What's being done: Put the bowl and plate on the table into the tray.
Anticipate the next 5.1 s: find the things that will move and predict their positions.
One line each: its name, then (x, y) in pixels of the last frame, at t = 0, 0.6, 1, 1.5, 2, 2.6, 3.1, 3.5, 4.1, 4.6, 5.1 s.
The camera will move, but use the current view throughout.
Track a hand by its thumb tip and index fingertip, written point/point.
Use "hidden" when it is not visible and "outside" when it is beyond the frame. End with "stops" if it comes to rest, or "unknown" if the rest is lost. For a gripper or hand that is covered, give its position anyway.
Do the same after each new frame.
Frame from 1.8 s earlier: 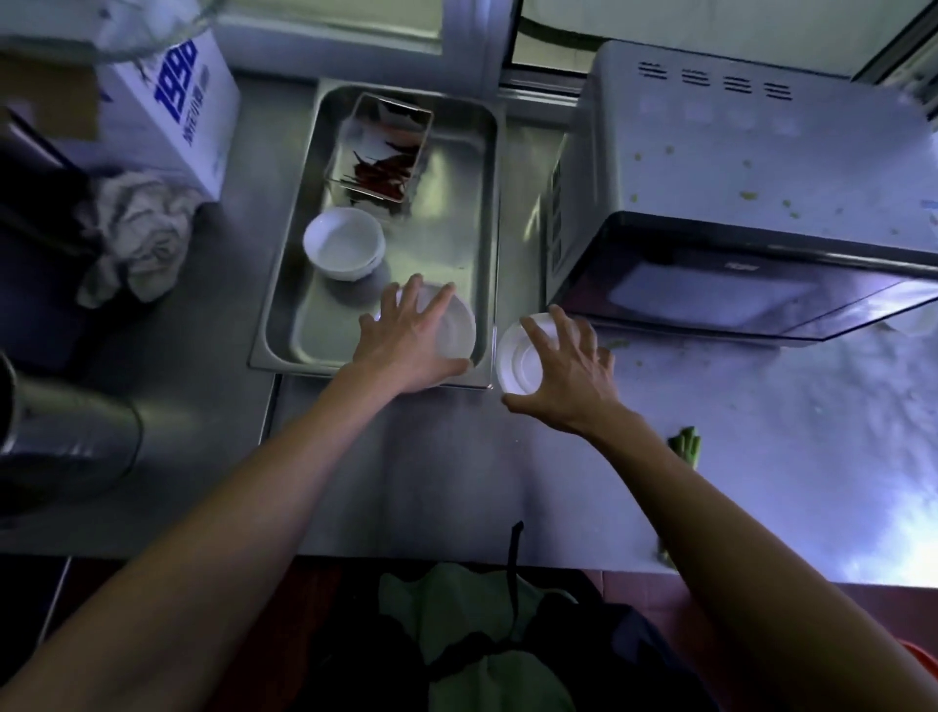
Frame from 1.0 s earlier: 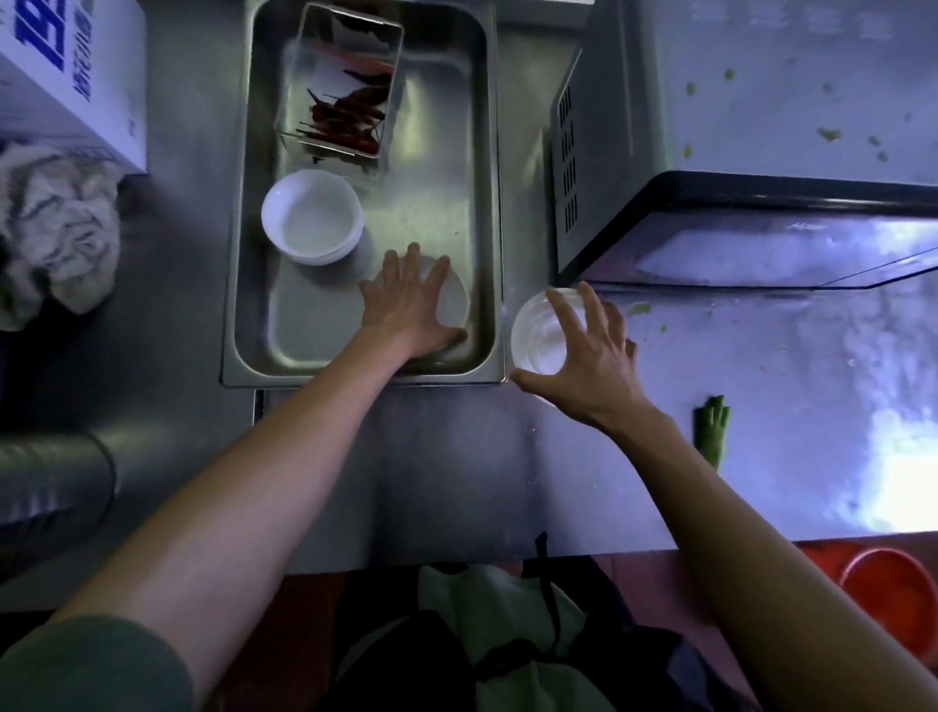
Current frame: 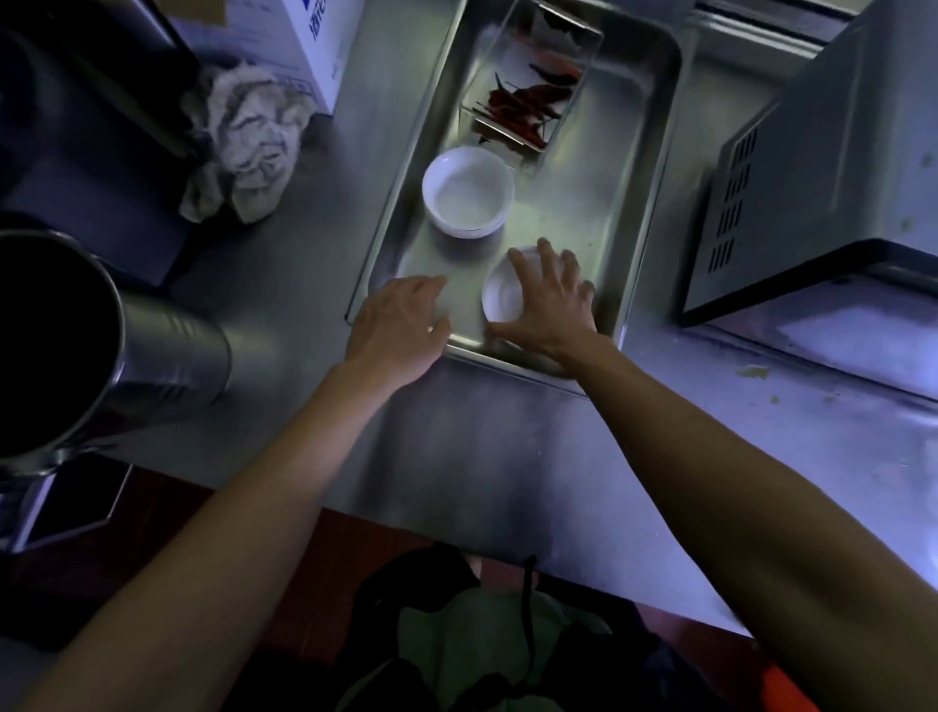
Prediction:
left hand: (443, 312)/(441, 271) (493, 311)/(491, 269) (627, 350)/(633, 311) (864, 589)/(873, 536) outside outside outside outside outside outside outside
right hand: (487, 331)/(516, 252) (532, 308)/(553, 247) (677, 405)/(702, 353) (928, 680)/outside outside outside outside outside outside outside outside

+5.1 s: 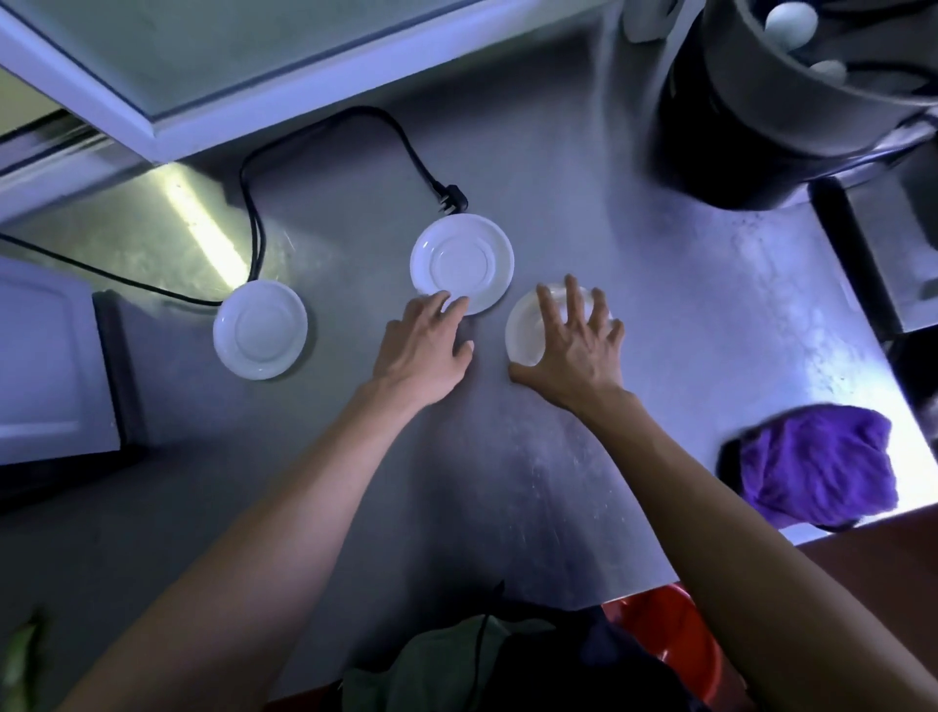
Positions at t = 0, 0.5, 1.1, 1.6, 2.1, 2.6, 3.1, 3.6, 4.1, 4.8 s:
small white plate: (553, 330) (558, 288) (551, 322) (552, 347) (468, 394) (217, 564) outside outside outside outside
small white plate: (462, 264) (463, 262) (447, 310) (449, 316) (342, 428) (101, 630) outside outside outside outside
left hand: (465, 340)/(460, 301) (475, 310)/(473, 278) (457, 342)/(447, 298) (482, 362)/(464, 278) (382, 472)/(354, 384) (147, 667)/(81, 588) outside outside outside outside
right hand: (510, 370)/(546, 289) (518, 325)/(552, 250) (509, 358)/(540, 283) (510, 380)/(542, 307) (432, 444)/(445, 359) (203, 625)/(183, 533) outside outside outside outside

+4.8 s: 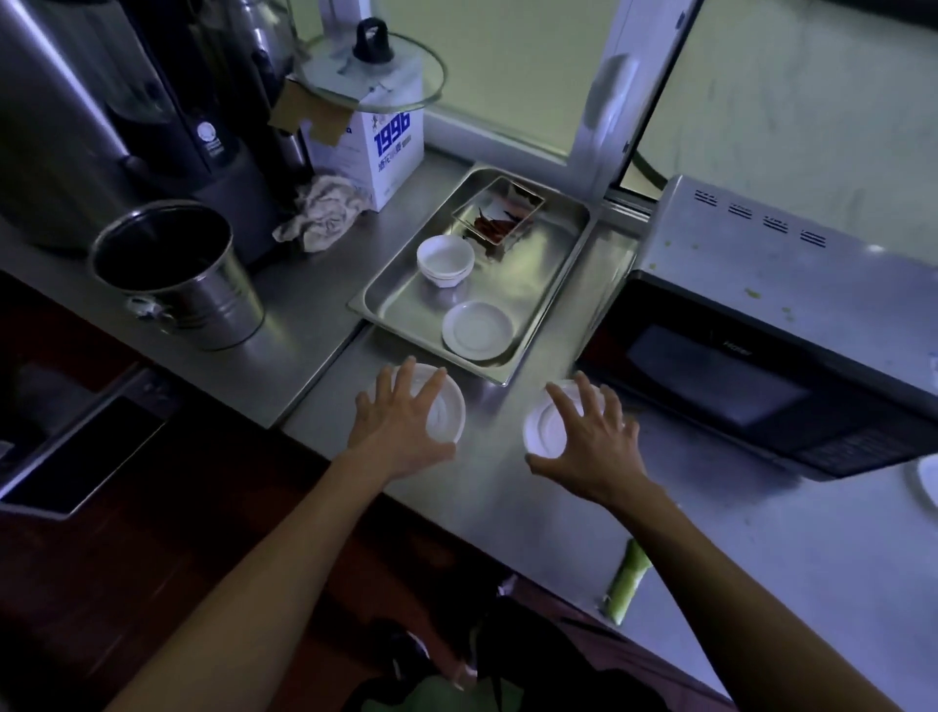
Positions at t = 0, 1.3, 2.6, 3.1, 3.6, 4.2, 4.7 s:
small white plate: (564, 421) (554, 386) (474, 326) stops
small white plate: (424, 407) (490, 328) hidden hidden hidden hidden hidden
left hand: (456, 450)/(440, 367) (500, 358)/(515, 313) (414, 304)/(426, 286) (443, 306)/(454, 293) (558, 445)/(578, 429) outside outside
right hand: (526, 461)/(554, 384) (511, 393)/(556, 359) (441, 335)/(473, 302) (469, 342)/(489, 328) (585, 516)/(614, 500) outside outside

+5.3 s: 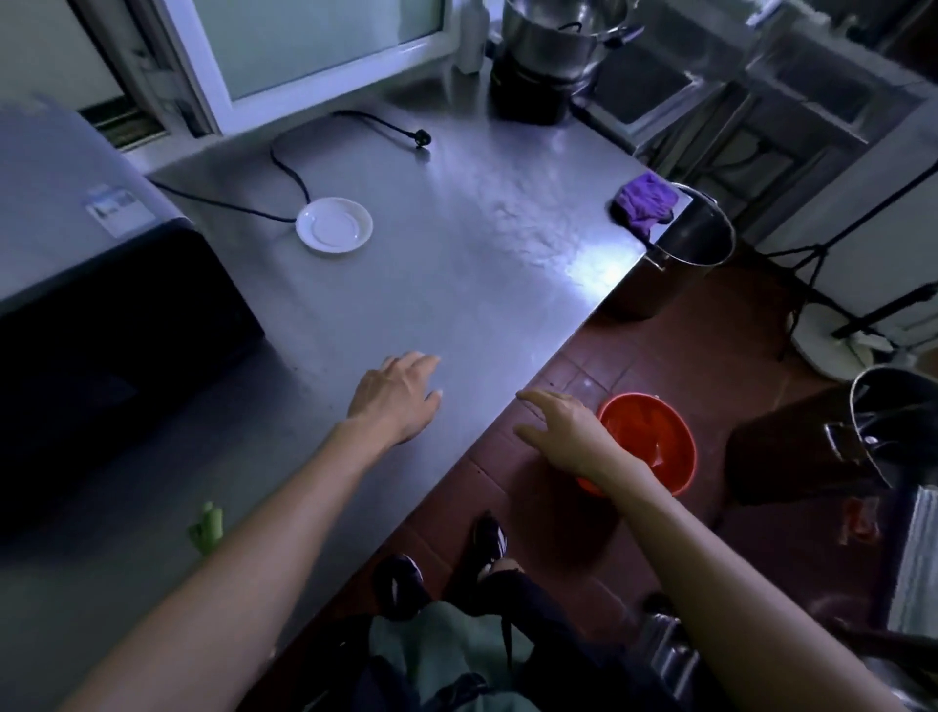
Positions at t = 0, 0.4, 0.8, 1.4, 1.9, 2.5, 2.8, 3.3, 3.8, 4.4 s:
small white plate: (334, 225) (334, 225) (334, 225) (329, 224) (342, 247) (360, 365) (337, 474) (299, 514) (296, 493) (225, 547)
green vegetable stalk: (208, 531) (208, 531) (208, 531) (208, 531) (208, 531) (208, 531) (208, 531) (208, 531) (218, 567) (100, 687)
left hand: (440, 386)/(435, 351) (356, 340)/(340, 311) (335, 291)/(311, 273) (333, 270)/(308, 260) (339, 296)/(311, 287) (316, 448)/(284, 442) (279, 637)/(249, 627) (247, 641)/(219, 631) (239, 589)/(204, 577) outside/(95, 701)
right hand: (517, 425)/(520, 391) (427, 341)/(422, 316) (372, 272)/(356, 240) (333, 255)/(305, 209) (341, 276)/(310, 233) (368, 409)/(318, 354) (361, 531)/(288, 472) (329, 571)/(253, 516) (318, 546)/(253, 490) (254, 607)/(170, 555)

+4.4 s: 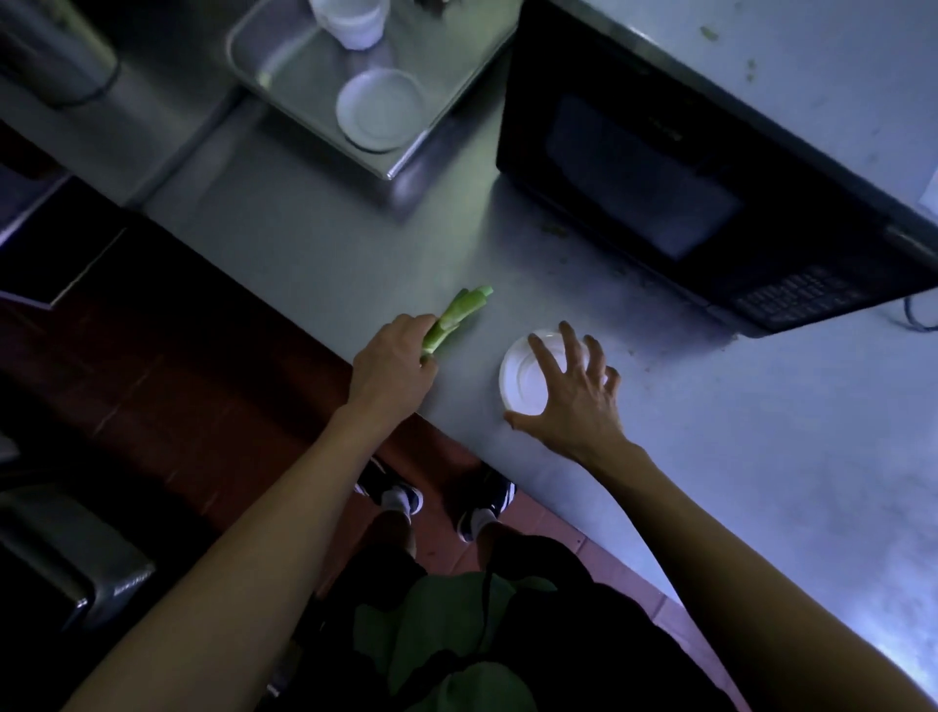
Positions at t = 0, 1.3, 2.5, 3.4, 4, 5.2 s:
small white plate: (547, 379) (303, 126) (380, 105) stops
green vegetable stalk: (444, 326) (144, 106) outside (364, 24) (326, 9) (265, 91)
left hand: (426, 357)/(435, 326) (139, 151)/(144, 109) (293, 34)/(316, 8) (363, 82)/(390, 67) (335, 85)/(354, 75) (475, 448)/(525, 431)
right hand: (504, 421)/(537, 337) (263, 176)/(286, 76) (334, 115)/(381, 69) (380, 119)/(409, 80) (361, 114)/(386, 92) (486, 531)/(550, 534)

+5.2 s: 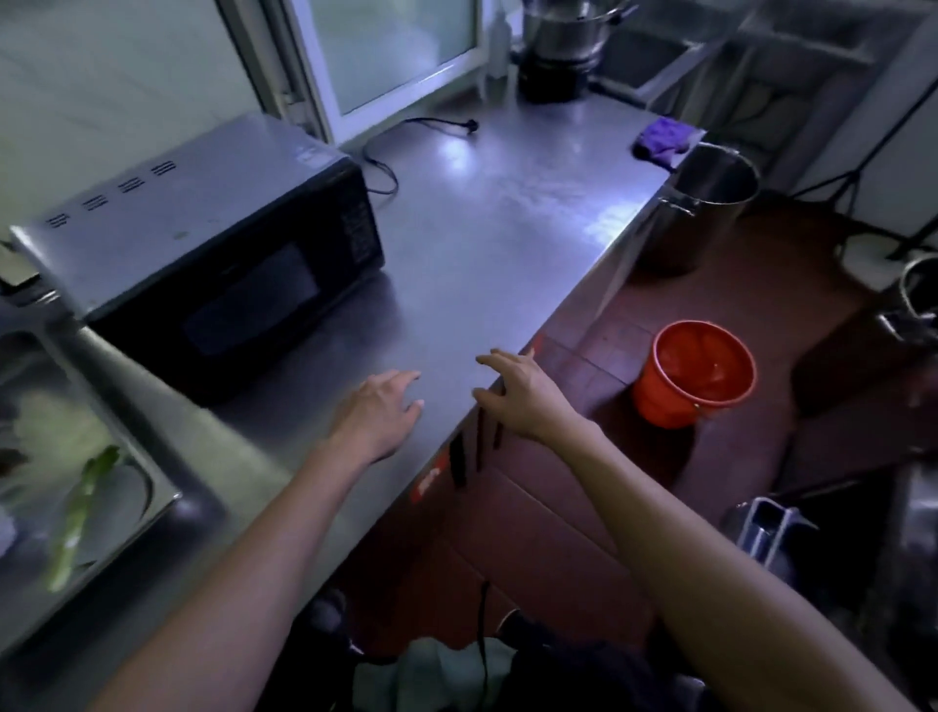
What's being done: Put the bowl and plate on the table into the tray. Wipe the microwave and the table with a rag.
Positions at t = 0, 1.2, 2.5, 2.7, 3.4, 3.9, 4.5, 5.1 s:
purple rag: (665, 139) (665, 139) (665, 139) (665, 139) (665, 139) (665, 137) (656, 153) (577, 163)
left hand: (421, 398)/(416, 369) (590, 280)/(589, 266) (678, 170)/(671, 167) (674, 165)/(669, 163) (644, 135)/(636, 137) (658, 136)/(648, 129) (649, 155)/(645, 145) (578, 167)/(568, 152)
right hand: (475, 392)/(481, 357) (642, 307)/(642, 290) (730, 184)/(728, 167) (721, 180)/(719, 164) (684, 151)/(678, 138) (684, 145)/(672, 126) (667, 154)/(657, 142) (597, 163)/(576, 148)

